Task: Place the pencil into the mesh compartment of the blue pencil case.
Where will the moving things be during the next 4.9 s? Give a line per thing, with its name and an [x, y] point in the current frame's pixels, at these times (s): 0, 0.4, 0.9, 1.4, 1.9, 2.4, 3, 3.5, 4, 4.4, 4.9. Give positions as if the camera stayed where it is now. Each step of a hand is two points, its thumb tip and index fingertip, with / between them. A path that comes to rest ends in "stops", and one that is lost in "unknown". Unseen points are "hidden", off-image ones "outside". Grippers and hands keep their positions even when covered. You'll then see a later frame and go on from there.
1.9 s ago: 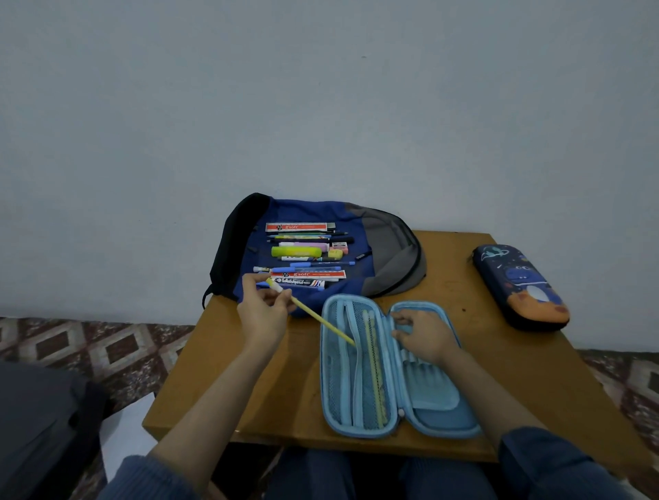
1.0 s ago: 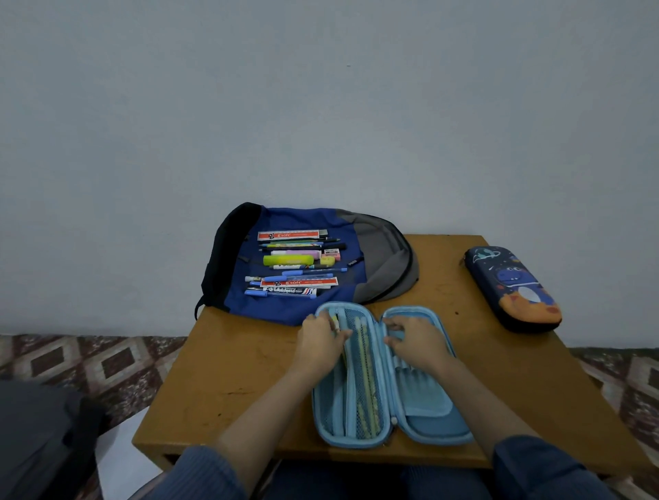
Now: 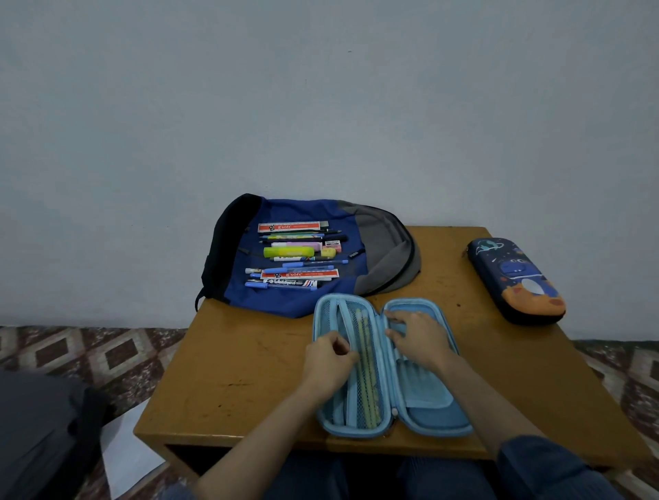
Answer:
yellow pencil with white cap: hidden hidden hidden [281, 271] [288, 269] [285, 264] [268, 259] [300, 311] [333, 355] [345, 363] [350, 365]
left hand: [353, 348]/[351, 351] [358, 351]/[348, 333] [309, 307]/[302, 289] [251, 270]/[252, 263] [261, 280]/[255, 260] [257, 261]/[254, 257] [253, 230]/[256, 234] [281, 277]/[270, 260] [310, 316]/[304, 305] [343, 331]/[333, 325] [356, 354]/[347, 360]

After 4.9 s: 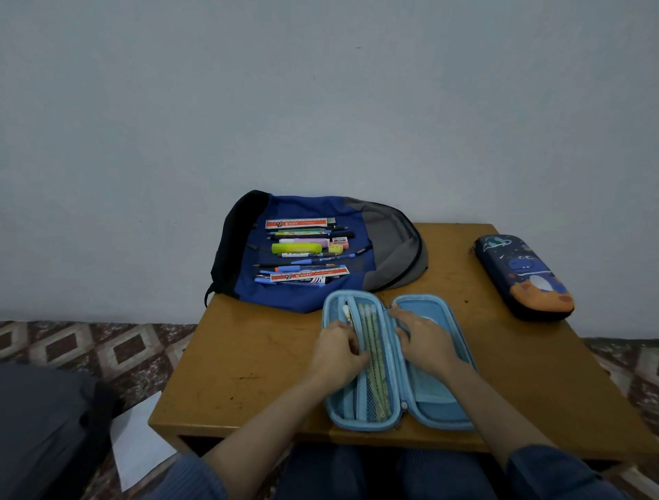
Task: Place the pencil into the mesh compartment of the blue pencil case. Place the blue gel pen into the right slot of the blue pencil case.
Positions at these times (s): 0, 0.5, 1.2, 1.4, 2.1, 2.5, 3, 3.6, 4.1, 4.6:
blue gel pen: [289, 282] [289, 282] [289, 282] [289, 282] [289, 282] [289, 282] [291, 274] [407, 286] [418, 299] [405, 312]
left hand: [366, 348]/[357, 355] [364, 344]/[353, 332] [359, 348]/[352, 348] [355, 337]/[348, 332] [278, 323]/[265, 299] [277, 322]/[266, 300] [277, 322]/[266, 301] [382, 350]/[373, 312] [388, 368]/[382, 331] [388, 372]/[382, 331]
right hand: [396, 323]/[386, 303] [396, 321]/[386, 303] [396, 322]/[386, 303] [389, 324]/[379, 297] [328, 309]/[325, 300] [302, 288]/[302, 280] [306, 282]/[308, 278] [400, 300]/[416, 242] [416, 286]/[423, 259] [404, 294]/[402, 268]

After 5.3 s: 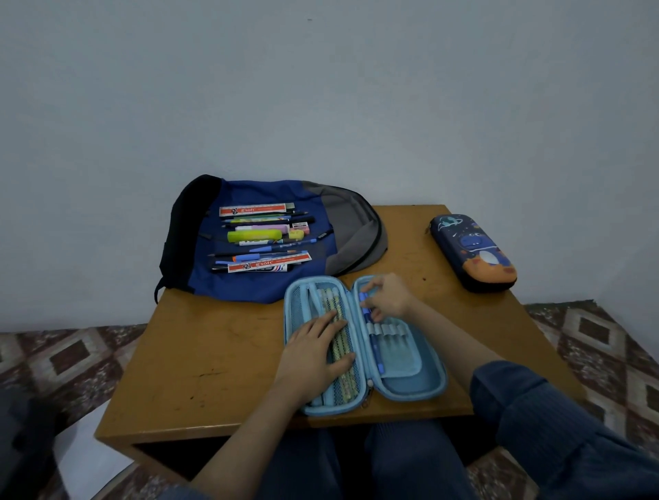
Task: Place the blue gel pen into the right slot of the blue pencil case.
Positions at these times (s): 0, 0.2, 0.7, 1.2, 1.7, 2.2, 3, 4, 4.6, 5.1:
blue gel pen: [265, 256] [265, 256] [265, 256] [265, 256] [265, 256] [265, 256] hidden hidden hidden [251, 261]
flat red and white ruler pack: [269, 263] [269, 263] [269, 263] [269, 263] [269, 263] [269, 263] [268, 267] [279, 247] stops
black pencil: [240, 254] [240, 254] [240, 254] [240, 254] [240, 254] [251, 245] [249, 257] [232, 254] stops
left hand: [353, 349]/[346, 313] [354, 349]/[347, 313] [354, 345]/[346, 312] [242, 313]/[226, 289] stops
right hand: [364, 305]/[364, 296] [369, 301]/[367, 296] [369, 301]/[366, 299] [335, 275]/[331, 277] [290, 249]/[285, 250] [282, 252]/[281, 240] [269, 252]/[278, 246] [272, 246]/[275, 245] [249, 265]/[257, 261] [252, 262]/[257, 257]

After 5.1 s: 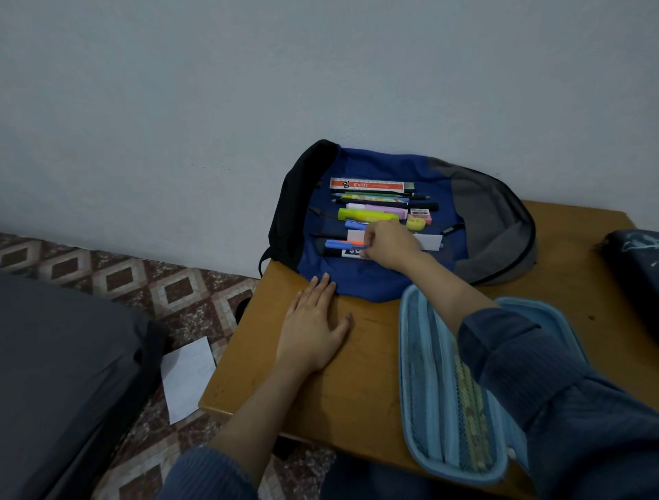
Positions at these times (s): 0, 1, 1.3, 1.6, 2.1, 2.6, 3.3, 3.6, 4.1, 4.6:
blue gel pen: [362, 247] [503, 255] [560, 300] [576, 317] [562, 318] [561, 322] [542, 394] [547, 398] [541, 411] [541, 411]
left hand: [350, 306]/[334, 271] [367, 306]/[360, 282] [465, 339]/[457, 300] [486, 380]/[478, 328] [486, 378]/[480, 328] [485, 375]/[450, 311] [485, 376]/[450, 313] [486, 376]/[451, 313] [396, 293]/[382, 257] [355, 299]/[339, 271]
right hand: [363, 249]/[369, 244] [496, 241]/[503, 192] [546, 261]/[557, 238] [571, 272]/[567, 242] [547, 276]/[540, 256] [549, 282]/[551, 257] [515, 335]/[509, 326] [517, 340]/[513, 329] [510, 288]/[504, 296] [420, 236]/[409, 227]

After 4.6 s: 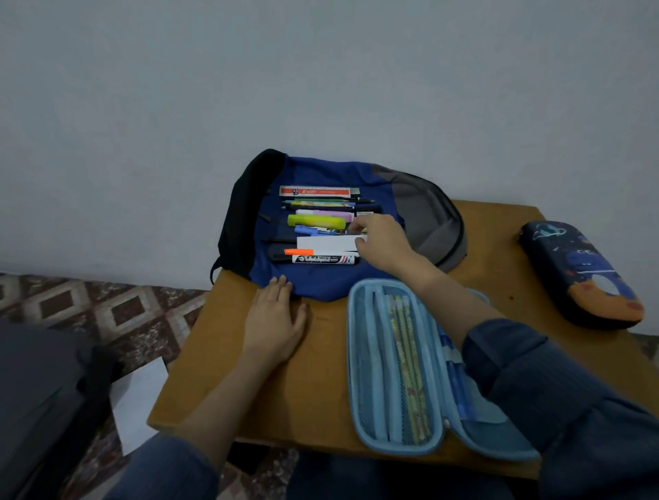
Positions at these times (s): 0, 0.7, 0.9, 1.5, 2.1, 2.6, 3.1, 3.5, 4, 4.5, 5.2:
blue gel pen: [324, 232] [324, 232] [324, 232] [324, 232] [324, 232] [324, 232] [324, 232] [324, 232] [324, 232] [316, 241] [412, 228]
flat red and white ruler pack: [336, 244] [334, 223] [332, 218] [326, 221] [328, 201] [329, 210] [324, 216] [332, 214] stops
left hand: [304, 299]/[288, 274] [301, 295]/[286, 270] [301, 294]/[287, 269] [301, 294]/[287, 267] [301, 294]/[287, 267] [301, 294]/[288, 267] [302, 294]/[289, 267] [301, 295]/[288, 269] [301, 295]/[288, 269] [300, 295]/[287, 269] [365, 305]/[358, 271]
right hand: [360, 236]/[351, 228] [350, 221]/[342, 218] [351, 215]/[338, 209] [343, 219]/[333, 218] [345, 200]/[341, 198] [343, 209]/[339, 205] [341, 212]/[334, 216] [333, 213]/[325, 209] [325, 244]/[327, 245] [323, 239]/[323, 239] [411, 218]/[407, 173]

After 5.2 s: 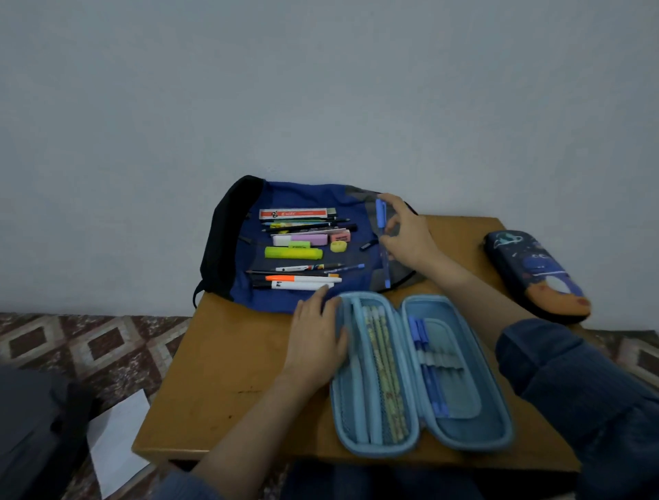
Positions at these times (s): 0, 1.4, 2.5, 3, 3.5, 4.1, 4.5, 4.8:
blue gel pen: [383, 243] [454, 327] [449, 381] stops
blue gel pen: [332, 269] [332, 269] [332, 269] [332, 269] [327, 271] [329, 252] [358, 240] [399, 262]
left hand: [347, 318]/[339, 286] [414, 365]/[405, 326] [352, 319]/[339, 288] [285, 327]/[272, 299] [286, 328]/[272, 299] [284, 331]/[271, 299] [295, 327]/[277, 296] [362, 333]/[351, 296]
right hand: [385, 234]/[379, 194] [431, 295]/[428, 273] [422, 300]/[420, 309] [364, 269]/[358, 271] [349, 266]/[341, 262] [343, 258]/[341, 252] [354, 247]/[359, 246] [400, 266]/[407, 269]

